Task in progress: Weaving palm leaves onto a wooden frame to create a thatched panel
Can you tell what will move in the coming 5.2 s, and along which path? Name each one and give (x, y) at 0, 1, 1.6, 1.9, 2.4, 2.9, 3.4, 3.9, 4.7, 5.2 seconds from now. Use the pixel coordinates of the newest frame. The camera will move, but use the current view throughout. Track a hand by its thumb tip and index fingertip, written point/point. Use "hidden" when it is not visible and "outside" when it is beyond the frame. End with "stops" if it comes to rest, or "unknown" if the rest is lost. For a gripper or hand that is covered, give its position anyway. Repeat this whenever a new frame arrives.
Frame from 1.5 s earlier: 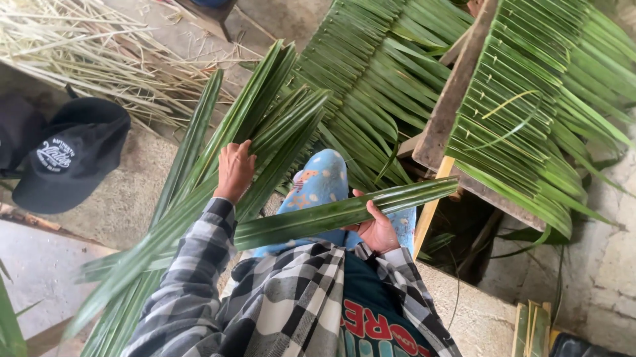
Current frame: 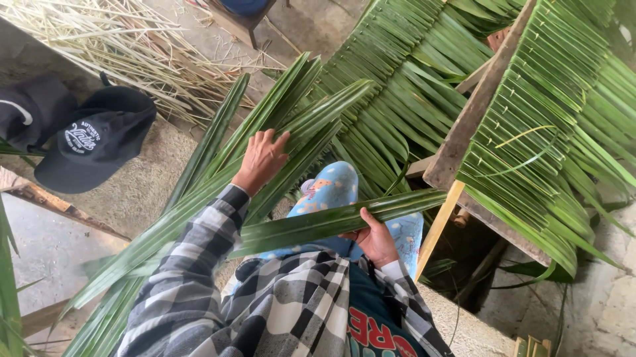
long green palm leaves: (308, 227) (320, 202) (323, 202) (322, 202) (311, 204) (312, 206) (312, 206) (304, 202) (293, 172) (258, 190)
single green palm leaf: (234, 178) (294, 190) (310, 176) (318, 181) hidden hidden hidden hidden hidden hidden
left hand: (284, 159)/(287, 134) (328, 185)/(339, 168) (313, 165)/(330, 165) (329, 192)/(334, 166) (326, 201)/(333, 172) (327, 200)/(335, 171) (328, 203)/(336, 176) (350, 205)/(357, 175) (394, 232)/(417, 204) (343, 233)/(357, 197)
right hand: (363, 209)/(350, 204) (348, 185)/(343, 185) (345, 186)/(346, 169) (343, 188)/(346, 178) (349, 186)/(349, 190) (355, 183)/(354, 188) (348, 186)/(352, 188) (370, 187)/(373, 185) (450, 224)/(444, 215) (400, 214)/(397, 211)

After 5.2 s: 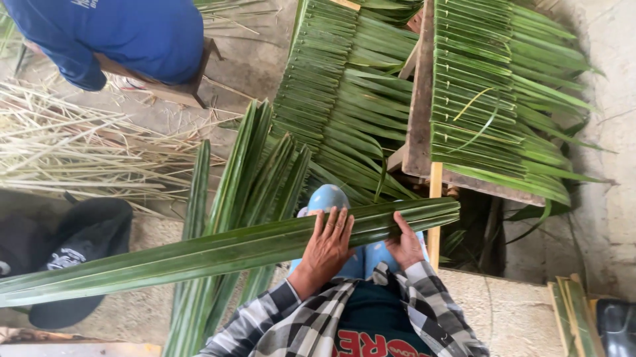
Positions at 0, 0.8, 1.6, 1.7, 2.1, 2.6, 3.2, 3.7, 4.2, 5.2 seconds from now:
long green palm leaves: (258, 244) (268, 225) (277, 224) (278, 223) (283, 209) (298, 190) (321, 195) (369, 159) (389, 122) (396, 182)
left hand: (353, 253)/(352, 216) (269, 238)/(282, 203) (219, 243)/(215, 203) (221, 244)/(213, 202) (214, 232)/(216, 192) (247, 197)/(267, 166) (268, 202)/(286, 171) (317, 152)/(336, 131) (357, 201)/(364, 178) (354, 208)/(357, 188)
right hand: (397, 213)/(393, 211) (425, 214)/(420, 212) (426, 210)/(421, 208) (427, 210)/(421, 208) (436, 209)/(431, 207) (479, 214)/(473, 213) (466, 206)/(459, 203) (486, 203)/(478, 205) (495, 209)/(485, 208) (470, 198)/(474, 198)

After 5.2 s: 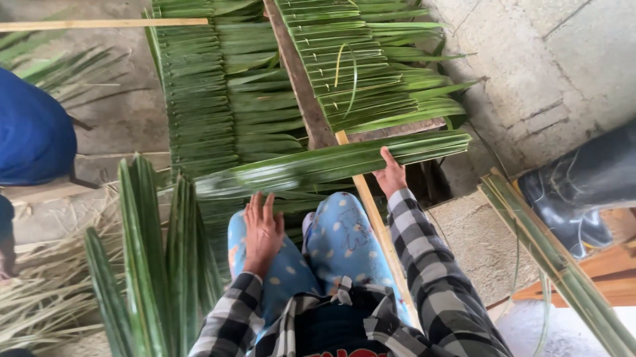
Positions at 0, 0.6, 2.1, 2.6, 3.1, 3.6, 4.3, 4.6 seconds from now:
long green palm leaves: (313, 167) (313, 170) (322, 154) (324, 155) (319, 156) (319, 158) (317, 163) (324, 158)
left hand: (281, 213)/(272, 194) (319, 194)/(313, 176) (350, 160)/(349, 136) (351, 162)/(348, 139) (352, 162)/(347, 139) (351, 163)/(347, 139) (349, 162)/(347, 143) (346, 165)/(347, 145)
right hand: (381, 148)/(385, 146) (362, 139)/(366, 142) (364, 142)/(364, 148) (369, 134)/(363, 142) (357, 143)/(358, 147) (353, 144)/(355, 151) (354, 139)/(357, 146) (351, 142)/(353, 150)

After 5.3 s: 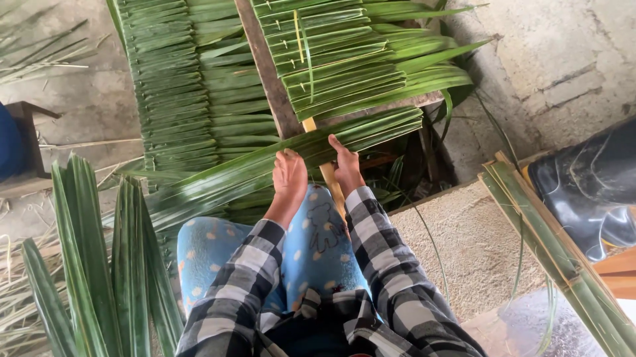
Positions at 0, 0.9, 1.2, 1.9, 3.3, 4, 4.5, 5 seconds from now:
long green palm leaves: (293, 159) (330, 145) (338, 147) (372, 142) (370, 142) (372, 143) (367, 140) (363, 133)
left hand: (294, 157)/(288, 158) (324, 138)/(314, 156) (321, 139)/(318, 152) (323, 143)/(318, 150) (301, 122)/(310, 129) (301, 121)/(301, 136) (296, 127)/(298, 131) (295, 127)/(301, 142)
right hand: (323, 134)/(330, 140) (324, 139)/(329, 145) (327, 169)/(325, 142) (376, 131)/(361, 147) (372, 127)/(380, 149) (375, 137)/(378, 152) (371, 128)/(374, 143) (368, 114)/(373, 133)

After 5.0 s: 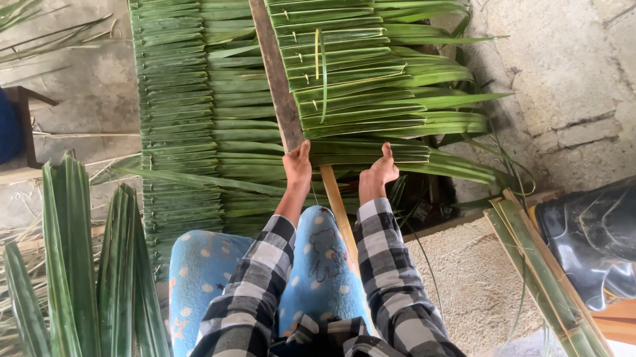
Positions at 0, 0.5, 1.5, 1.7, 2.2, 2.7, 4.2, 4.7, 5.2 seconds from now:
long green palm leaves: (378, 156) (383, 154) (383, 148) (382, 142) (382, 146) (384, 143) (375, 141) stops
thin stitching strip: (323, 42) (323, 42) (323, 42) (323, 42) (323, 42) (323, 42) (286, 44) (295, 56) (349, 102)
left hand: (307, 143)/(312, 158) (323, 128)/(314, 132) (334, 128)/(316, 145) (333, 125)/(316, 143) (333, 127)/(315, 144) (333, 121)/(316, 138) (297, 114)/(297, 110) (314, 120)/(314, 120) (321, 133)/(317, 133)
right hand: (385, 138)/(387, 155) (387, 141)/(385, 158) (385, 134)/(390, 153) (382, 122)/(388, 141) (382, 127)/(393, 150) (341, 134)/(341, 146) (330, 129)/(331, 141) (331, 126)/(330, 139) (329, 132)/(330, 144)

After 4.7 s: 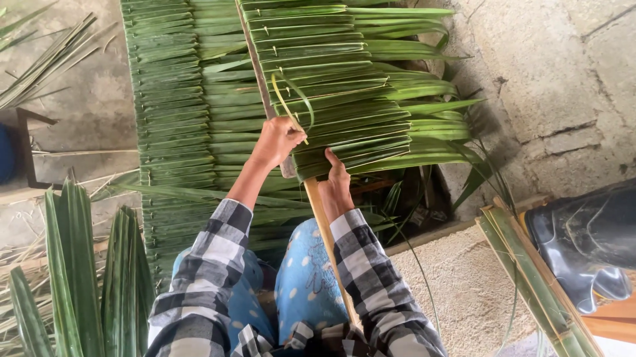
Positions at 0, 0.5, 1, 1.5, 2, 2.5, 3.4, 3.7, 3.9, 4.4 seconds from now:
thin stitching strip: (283, 81) (337, 118) (308, 83) (329, 74) (323, 104) (325, 109) (322, 108) (323, 108) (324, 110) (326, 119)
left hand: (305, 135)/(306, 135) (313, 146)/(309, 146) (311, 146)/(306, 146) (316, 160)/(319, 160) (290, 168)/(293, 169) (319, 171)/(318, 167) (318, 170)/(318, 166) (319, 170)/(320, 172) (326, 170)/(321, 170) (328, 163)/(326, 157)
right hand: (321, 140)/(322, 152) (319, 146)/(322, 157) (322, 150)/(322, 155) (323, 134)/(333, 151) (321, 137)/(333, 155) (327, 135)/(333, 148) (325, 139)/(330, 153) (327, 139)/(333, 151) (326, 139)/(333, 152) (333, 147)/(337, 155)

